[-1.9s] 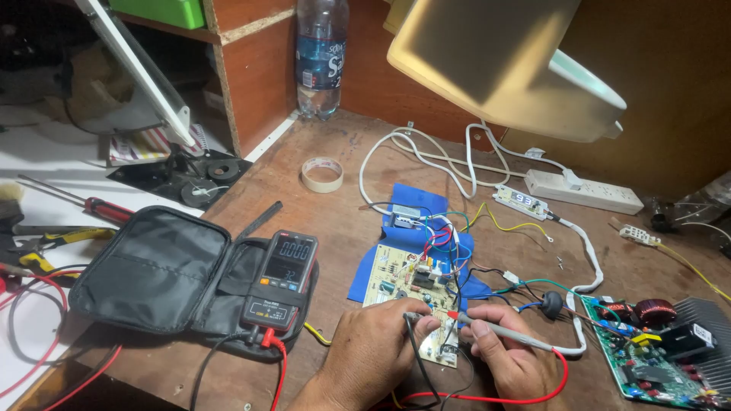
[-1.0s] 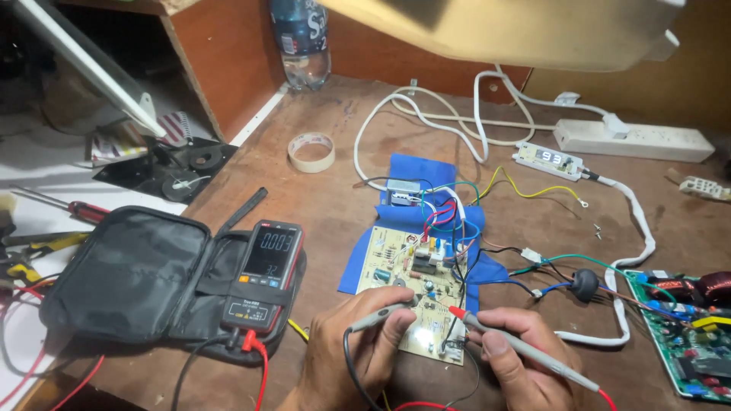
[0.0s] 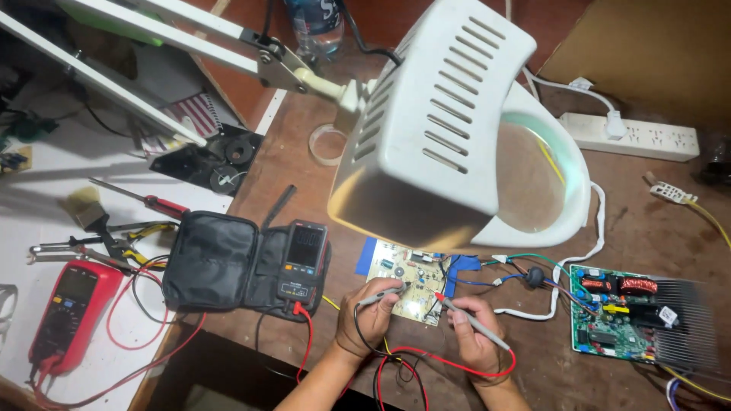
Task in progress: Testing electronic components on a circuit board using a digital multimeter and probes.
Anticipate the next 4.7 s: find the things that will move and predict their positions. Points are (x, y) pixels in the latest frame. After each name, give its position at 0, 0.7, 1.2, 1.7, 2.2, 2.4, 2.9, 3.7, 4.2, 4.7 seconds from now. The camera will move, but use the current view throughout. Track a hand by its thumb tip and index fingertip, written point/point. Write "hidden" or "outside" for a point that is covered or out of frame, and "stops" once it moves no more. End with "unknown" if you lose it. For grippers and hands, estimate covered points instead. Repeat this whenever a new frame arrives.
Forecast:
grey probe with red lead: (473, 322) (473, 348) (475, 355) (474, 357) (473, 355) (464, 346) (439, 324) (440, 325) (440, 316) (446, 316)
grey probe with black lead: (380, 296) (370, 289) hidden hidden hidden hidden hidden hidden (389, 281) (391, 281)
left hand: (394, 296)/(399, 285) (386, 287)/(393, 294) (379, 301)/(385, 300) (383, 293)/(384, 297) (381, 290)/(382, 296) (383, 292)/(379, 296) (398, 285)/(387, 293) (394, 288)/(388, 290) (404, 283)/(401, 282) (408, 285)/(401, 278)
right hand: (460, 313)/(456, 303) (464, 343)/(461, 329) (460, 344)/(457, 331) (460, 346)/(456, 333) (460, 344)/(456, 331) (448, 331)/(447, 323) (427, 316)/(433, 313) (427, 318)/(431, 319) (427, 311)/(428, 298) (432, 312)/(433, 301)

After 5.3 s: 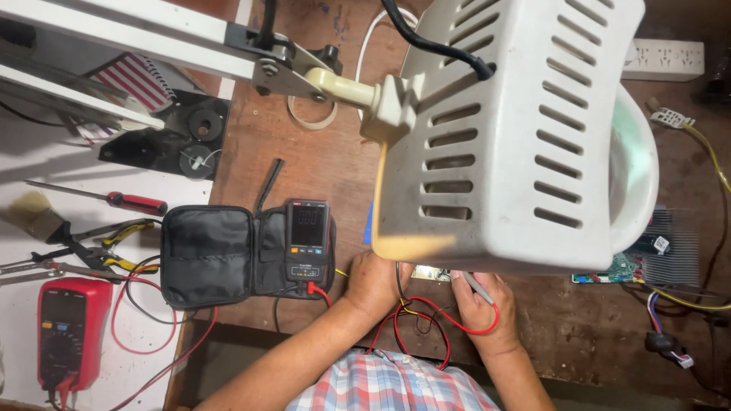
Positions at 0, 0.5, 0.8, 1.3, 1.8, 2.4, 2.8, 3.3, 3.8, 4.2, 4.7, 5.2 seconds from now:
left hand: (406, 260)/(400, 263) (406, 261)/(399, 266) (425, 253)/(412, 249) (425, 253)/(414, 246) (425, 254)/(414, 245) (403, 257)/(402, 257) (395, 266)/(397, 267) (403, 259)/(393, 269) (423, 255)/(418, 245) (424, 255)/(419, 246) (418, 257)/(409, 254) (416, 256)/(403, 257)
right hand: (458, 276)/(462, 271) (453, 275)/(454, 272) (455, 274)/(453, 261) (454, 274)/(453, 262) (455, 275)/(452, 264) (460, 281)/(464, 293) (464, 270)/(471, 291) (458, 262)/(452, 264) (456, 261)/(465, 283) (457, 262)/(463, 260) (456, 265)/(474, 286) (461, 265)/(466, 279)

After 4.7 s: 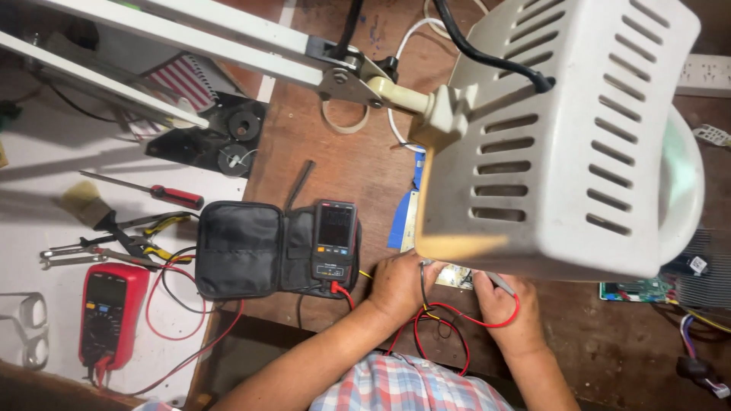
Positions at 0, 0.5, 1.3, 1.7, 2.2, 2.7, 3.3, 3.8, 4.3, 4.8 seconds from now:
left hand: (443, 265)/(434, 261) (441, 264)/(427, 264) (430, 264)/(421, 272) (433, 262)/(423, 274) (449, 264)/(445, 247) (451, 263)/(444, 248) (429, 266)/(419, 274) stops
right hand: (481, 275)/(499, 296) (487, 275)/(491, 289) (483, 268)/(475, 260) (479, 270)/(473, 268) (474, 275)/(491, 296) (472, 274)/(490, 293) (489, 284)/(521, 302) (487, 276)/(502, 295) (482, 269)/(495, 287) (483, 267)/(486, 277)

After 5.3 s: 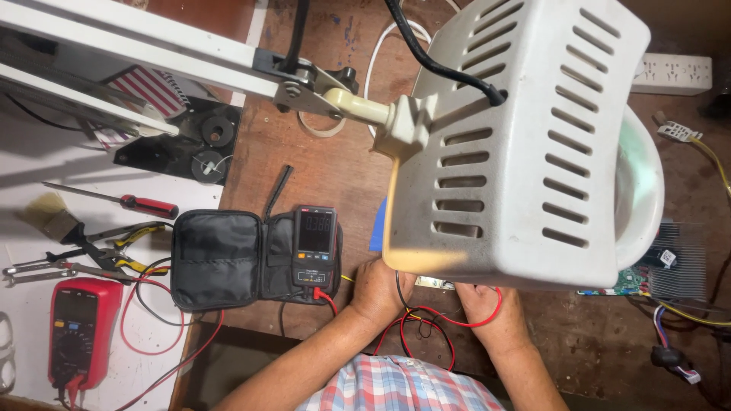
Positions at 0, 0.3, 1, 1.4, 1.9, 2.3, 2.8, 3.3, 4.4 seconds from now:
grey probe with black lead: hidden hidden (416, 262) (415, 262) hidden hidden hidden hidden (402, 266)
left hand: (409, 265)/(401, 274) (409, 263)/(401, 272) (434, 262)/(420, 248) (434, 262)/(420, 248) (419, 261)/(408, 262) (414, 263)/(405, 269) (419, 263)/(420, 252) (418, 259)/(415, 255) (420, 261)/(412, 260)
right hand: (463, 266)/(460, 271) (463, 269)/(466, 279) (458, 272)/(474, 296) (459, 272)/(475, 294) (465, 268)/(456, 267) (468, 277)/(473, 287) (465, 273)/(463, 279) (463, 272)/(458, 273) (466, 278)/(476, 290)

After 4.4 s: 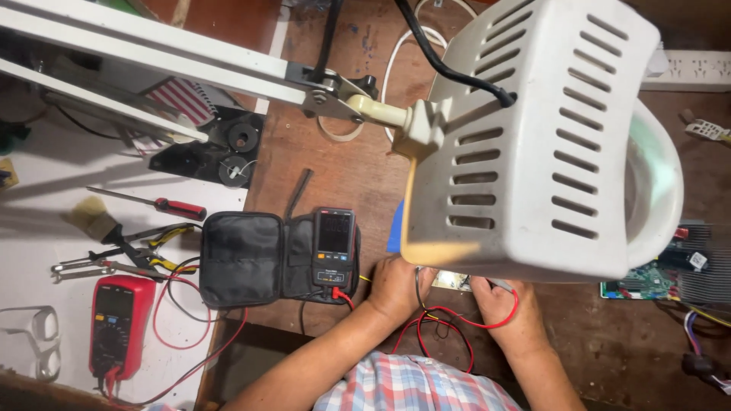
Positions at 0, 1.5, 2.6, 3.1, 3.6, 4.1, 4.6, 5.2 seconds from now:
grey probe with red lead: (495, 281) (494, 280) (525, 307) (525, 312) (534, 325) (543, 332) (538, 327) (544, 325)
grey probe with black lead: (419, 268) (428, 266) (429, 265) (430, 266) (427, 268) (429, 292) (402, 326) (412, 326)
left hand: (437, 263)/(429, 263) (442, 264)/(430, 262) (443, 266)/(429, 269) (447, 267)/(439, 260) (445, 268)/(437, 270) (447, 290)/(446, 273) (423, 320)/(424, 311) (433, 317)/(434, 306)
right hand: (483, 280)/(494, 292) (479, 276)/(495, 292) (512, 301)/(505, 289) (512, 307)/(508, 295) (519, 323)/(513, 309) (528, 331)/(518, 318) (524, 323)/(518, 316) (531, 320)/(518, 314)

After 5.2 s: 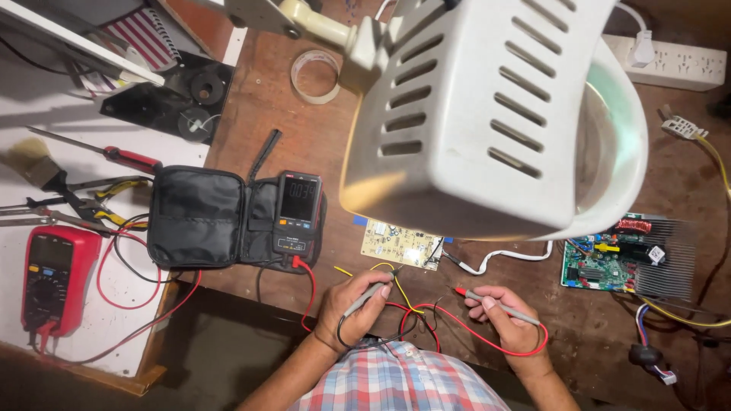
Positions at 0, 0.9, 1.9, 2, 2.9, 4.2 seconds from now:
grey probe with red lead: (498, 306) (481, 314) stops
grey probe with black lead: (364, 297) (384, 274) (381, 250) (383, 250) (381, 242) (381, 238)
left hand: (386, 290)/(389, 279) (398, 264)/(393, 251) (399, 249)/(390, 242) (398, 249)/(391, 245) (392, 247)/(388, 257) (392, 244)/(384, 260)
right hand: (487, 301)/(475, 294) (459, 307)/(456, 300) stops

